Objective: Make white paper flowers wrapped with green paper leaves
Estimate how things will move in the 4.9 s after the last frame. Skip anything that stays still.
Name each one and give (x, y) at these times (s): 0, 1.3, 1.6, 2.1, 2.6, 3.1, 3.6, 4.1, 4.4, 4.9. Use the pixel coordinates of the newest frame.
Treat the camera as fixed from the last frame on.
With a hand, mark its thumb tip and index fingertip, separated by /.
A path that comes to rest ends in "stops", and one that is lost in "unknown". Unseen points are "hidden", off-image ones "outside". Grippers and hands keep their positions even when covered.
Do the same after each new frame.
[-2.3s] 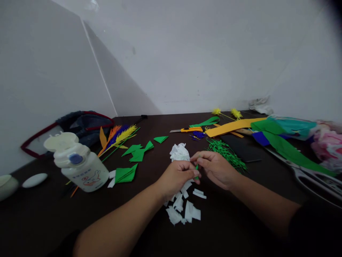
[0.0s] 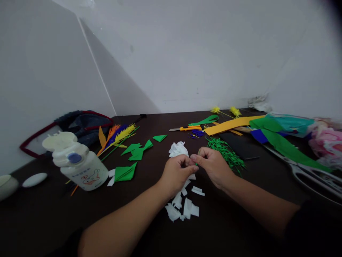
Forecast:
left hand: (199, 167)/(193, 168) (201, 172)/(195, 164) (199, 168)/(196, 166) (194, 162)/(191, 165) (191, 165)/(188, 170) (191, 165)/(188, 169) (193, 167)/(191, 170) (192, 166)/(191, 172) (189, 162)/(189, 169) (193, 163)/(194, 169)
right hand: (193, 156)/(202, 163) (195, 153)/(206, 162) (191, 157)/(201, 166) (196, 157)/(193, 153) (194, 154)/(197, 162) (199, 160)/(193, 161) (198, 162)/(193, 164) (198, 165)/(196, 168) (196, 160)/(195, 163) (196, 145)/(193, 146)

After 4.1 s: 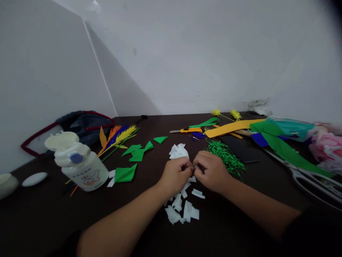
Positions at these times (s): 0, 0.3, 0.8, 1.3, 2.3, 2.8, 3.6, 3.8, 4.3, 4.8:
small white paper piece: (192, 179) (192, 179) (192, 179) (192, 179) (192, 179) (192, 179) (192, 179) (192, 179) (189, 172) (187, 171)
left hand: (192, 168)/(191, 174) (190, 164)/(190, 171) (194, 166)/(195, 171) (193, 161)/(193, 165) (185, 159)/(182, 164) (173, 151)/(172, 155) (188, 171)/(187, 170) (188, 176)/(189, 174) (188, 168)/(188, 167) (182, 169)/(185, 168)
right hand: (198, 167)/(197, 170) (197, 162)/(195, 165) (196, 147)/(194, 148) (190, 159)/(188, 162) (223, 137)/(224, 140) (184, 159)/(184, 157) (195, 170)/(195, 171) (194, 184)/(195, 179) (192, 177)/(191, 174) (191, 174)/(193, 173)

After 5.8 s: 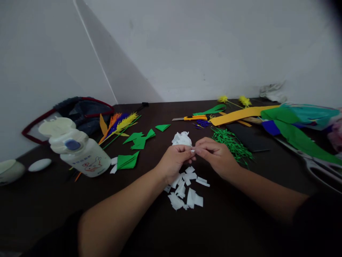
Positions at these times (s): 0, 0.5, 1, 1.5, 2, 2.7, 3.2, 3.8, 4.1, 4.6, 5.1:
small white paper piece: (190, 170) (190, 170) (190, 170) (190, 171) (194, 159) (192, 151) (195, 153) (195, 152) (192, 155) hidden hidden
left hand: (198, 152)/(194, 157) (196, 153)/(195, 156) (191, 162)/(190, 163) (184, 167)/(187, 169) (195, 161)/(193, 160) (190, 151)/(189, 154) (196, 155)/(192, 158) (197, 151)/(196, 158) (199, 156)/(193, 159) (164, 138)/(165, 139) (139, 139)/(134, 143)
right hand: (196, 151)/(194, 156) (199, 152)/(192, 152) (196, 163)/(192, 162) (195, 168)/(194, 169) (195, 158)/(196, 157) (196, 151)/(193, 144) (196, 155)/(191, 151) (196, 155)/(201, 156) (194, 160)/(195, 153) (197, 150)/(205, 157) (196, 152)/(198, 160)

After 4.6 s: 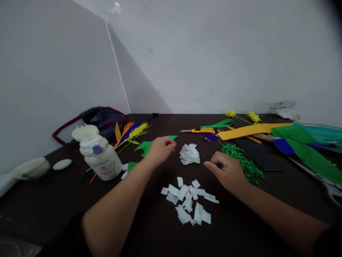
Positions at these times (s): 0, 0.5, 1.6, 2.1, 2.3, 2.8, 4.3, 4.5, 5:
green paper triangle: (146, 150) (149, 152) (150, 145) (195, 149) (199, 152) (200, 153) (194, 153) stops
left hand: (174, 148)/(175, 150) (150, 147)/(144, 151) (155, 143)/(152, 144) (187, 153)/(188, 152) (190, 158)/(196, 157) (190, 160)/(199, 158) (198, 157)/(198, 159) (198, 158)/(200, 158) (202, 161)/(201, 160)
right hand: (206, 163)/(214, 170) (205, 165)/(207, 173) (206, 163)/(202, 162) (209, 163)/(211, 168) (213, 165)/(213, 169) (218, 172)/(218, 171) (205, 164)/(198, 162) (204, 165)/(201, 164) (204, 165)/(203, 165)

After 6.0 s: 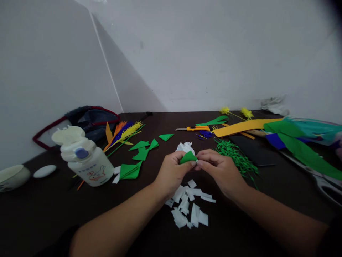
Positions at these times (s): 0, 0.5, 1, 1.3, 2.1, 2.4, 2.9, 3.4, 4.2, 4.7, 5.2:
green paper triangle: (189, 158) (189, 161) (190, 165) (192, 164) (194, 171) (196, 167) (193, 164) (193, 165) (190, 161) (192, 164) (197, 165)
left hand: (199, 163)/(196, 160) (196, 165)/(199, 166) (196, 166)/(204, 172) (195, 166)/(201, 173) (203, 173)/(200, 180) (194, 161)/(195, 170) (193, 164)/(197, 168) (199, 170)/(200, 172) (196, 163)/(201, 164) (198, 172)/(203, 163) (194, 165)/(194, 167)
right hand: (198, 162)/(196, 162) (202, 164)/(202, 165) (198, 165)/(196, 160) (201, 163)/(194, 163) (199, 174)/(202, 171) (200, 167)/(202, 164) (199, 163)/(192, 163) (203, 168)/(202, 166) (200, 162)/(194, 162) (202, 164)/(200, 166) (202, 167)/(196, 167)

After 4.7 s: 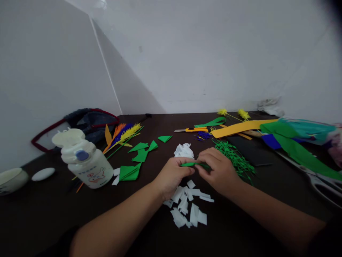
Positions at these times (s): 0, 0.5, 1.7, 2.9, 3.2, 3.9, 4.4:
green paper triangle: (191, 164) (195, 165) (193, 170) stops
left hand: (196, 172)/(201, 164) (193, 165)/(193, 167) (191, 172)/(191, 175) (193, 171)/(192, 173) (195, 174)/(193, 170) (194, 175)/(193, 171) (191, 171)/(192, 172)
right hand: (200, 164)/(198, 166) (200, 167)/(195, 168) (197, 171)/(193, 173) (199, 170)/(194, 172) (200, 170)/(196, 173) (198, 170)/(196, 171) (198, 169)/(197, 169)

